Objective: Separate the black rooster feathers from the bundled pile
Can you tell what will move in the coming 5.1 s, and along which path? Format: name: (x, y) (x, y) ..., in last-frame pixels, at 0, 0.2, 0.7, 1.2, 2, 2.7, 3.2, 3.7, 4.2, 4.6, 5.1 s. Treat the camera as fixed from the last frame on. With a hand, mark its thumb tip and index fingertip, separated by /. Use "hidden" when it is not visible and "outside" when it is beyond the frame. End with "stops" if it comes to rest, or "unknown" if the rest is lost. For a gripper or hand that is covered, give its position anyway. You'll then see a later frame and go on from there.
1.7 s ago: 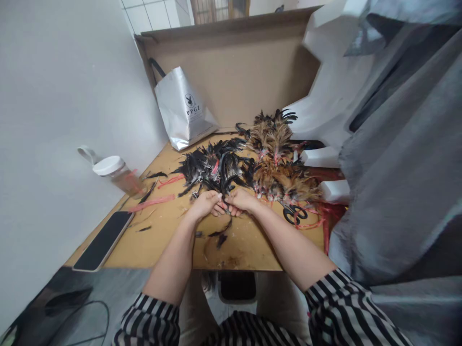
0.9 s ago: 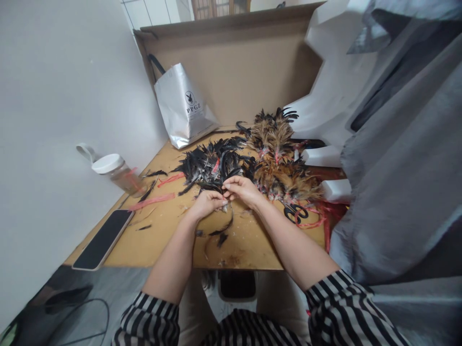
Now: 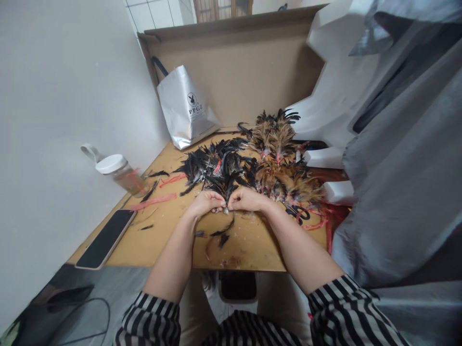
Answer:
left hand: (225, 203)/(224, 203) (225, 205)/(224, 203) (226, 207)/(223, 204) (226, 206)/(225, 203) (224, 204)/(223, 201) (225, 205)/(223, 203) (223, 199)/(225, 199) (222, 199)/(224, 200) (221, 199)/(222, 200) (213, 195)/(212, 197) (214, 193)/(210, 194)
right hand: (231, 209)/(229, 209) (230, 211)/(228, 211) (227, 199)/(224, 199) (228, 203)/(225, 202) (228, 206)/(226, 206) (226, 204)/(227, 206) (228, 200)/(224, 201) (226, 200)/(224, 201) (229, 200)/(227, 201) stops

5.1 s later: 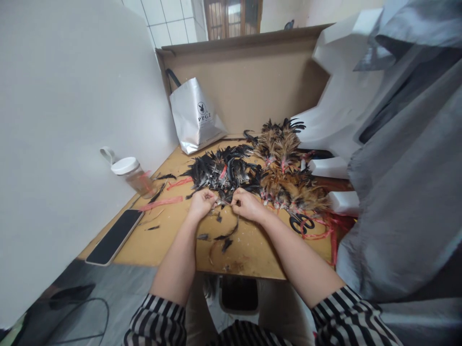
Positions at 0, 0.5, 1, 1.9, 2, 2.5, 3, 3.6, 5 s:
black feather bunch: (227, 191) (227, 191) (227, 182) (232, 180) (231, 179) (235, 180) (231, 176) (231, 180) (235, 178)
left hand: (219, 198)/(215, 199) (227, 208)/(223, 203) (222, 204)/(223, 196) (229, 199)/(226, 199) (229, 199)/(225, 199) (230, 199)/(227, 198) (229, 198)/(226, 196) (230, 199)/(226, 197) (229, 203)/(228, 201)
right hand: (235, 206)/(233, 208) (229, 203)/(227, 203) (229, 196)/(229, 195) (230, 192)/(231, 194) (228, 193)/(231, 195) (231, 192)/(234, 197) (229, 191)/(233, 193) (230, 194)/(233, 195) (231, 191)/(235, 197)

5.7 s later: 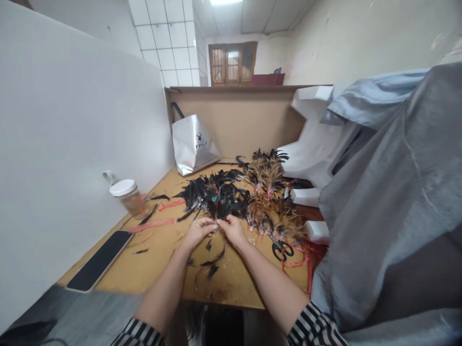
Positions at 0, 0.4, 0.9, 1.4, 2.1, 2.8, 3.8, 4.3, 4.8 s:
black feather bunch: (224, 205) (227, 202) (224, 201) (222, 203) (219, 204) (217, 205) (245, 202) (242, 202) (238, 202)
pile of black feathers: (206, 191) (206, 191) (206, 191) (206, 191) (206, 191) (206, 191) (206, 191) (206, 191) (196, 194)
left hand: (217, 227)/(216, 226) (221, 223)/(220, 224) (220, 222)/(220, 222) (219, 223)/(219, 225) (215, 220)/(213, 221) (214, 219)/(212, 223) (198, 210)/(199, 213) (182, 207)/(183, 206) (179, 206)/(180, 205)
right hand: (218, 220)/(220, 223) (221, 217)/(224, 221) (220, 218)/(222, 221) (220, 219)/(222, 222) (216, 223)/(218, 224) (215, 225)/(216, 226) (242, 218)/(243, 217) (234, 199)/(233, 202) (199, 202)/(209, 193)

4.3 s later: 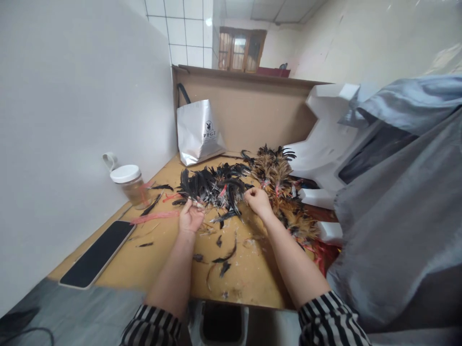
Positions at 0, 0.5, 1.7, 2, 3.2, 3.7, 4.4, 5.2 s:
pile of black feathers: (214, 186) (203, 186) (208, 194) (205, 190) (203, 189) (202, 194) stops
black and brown feather tuft: hidden hidden hidden hidden (213, 171) (225, 158) (221, 194) hidden
red plastic tie: (223, 192) hidden (210, 201) (211, 197) (207, 203) (206, 201) (208, 201) (198, 204)
left hand: (192, 199)/(193, 199) (188, 198)/(190, 198) (217, 204)/(216, 199) (228, 213)/(229, 206) (227, 220)/(231, 215) (225, 215)/(228, 212) (218, 210)/(214, 220) (191, 198)/(197, 202)
right hand: (247, 195)/(245, 197) (206, 195)/(216, 186) (240, 181)/(240, 186) (254, 177)/(257, 181) (218, 174)/(217, 171) (229, 162)/(226, 157) (234, 202)/(231, 199) (209, 200)/(207, 199)

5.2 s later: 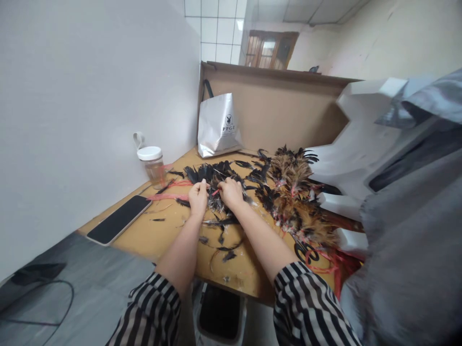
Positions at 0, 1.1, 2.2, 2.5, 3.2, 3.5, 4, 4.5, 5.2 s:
gray-brown feather tuft: (216, 186) (223, 182) (251, 182) (255, 178) (247, 168) (223, 163) hidden hidden hidden
red plastic tie: (210, 189) (208, 191) (223, 196) (223, 205) (234, 220) (234, 222) (232, 212) (236, 204) (249, 194)
left hand: (205, 182)/(210, 187) (221, 188)/(220, 185) (230, 199)/(229, 199) (232, 210)/(230, 211) (237, 225)/(236, 225) (238, 229)/(236, 229) (239, 216)/(238, 217) (239, 206)/(238, 204) (231, 194)/(231, 192)
right hand: (221, 188)/(219, 187) (230, 191)/(227, 195) (250, 192)/(248, 194) (252, 190)/(250, 191) (247, 176)/(244, 177) (220, 172)/(219, 170) (243, 192)/(242, 198) (243, 210)/(242, 214) (250, 201)/(247, 203)

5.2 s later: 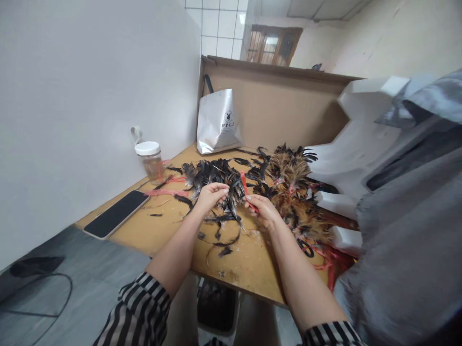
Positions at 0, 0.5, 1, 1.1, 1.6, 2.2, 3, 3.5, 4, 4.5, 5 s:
red plastic tie: (246, 191) (212, 178) (181, 193) stops
red plastic strip: (167, 192) (167, 192) (167, 192) (167, 192) (167, 192) (161, 178) (245, 199) (246, 231) (236, 232) stops
small gray feather tuft: hidden hidden hidden hidden hidden hidden hidden (212, 215) (207, 205) (232, 185) (229, 195)
right hand: (247, 197)/(244, 200) (212, 185)/(214, 189) (209, 177)/(208, 178) (222, 177)/(221, 178) (247, 191)/(245, 192) (246, 193)/(244, 195) (243, 201)/(241, 200) (237, 227)/(235, 227) (210, 209)/(209, 211) (236, 187)/(238, 186) (238, 190)/(235, 188)

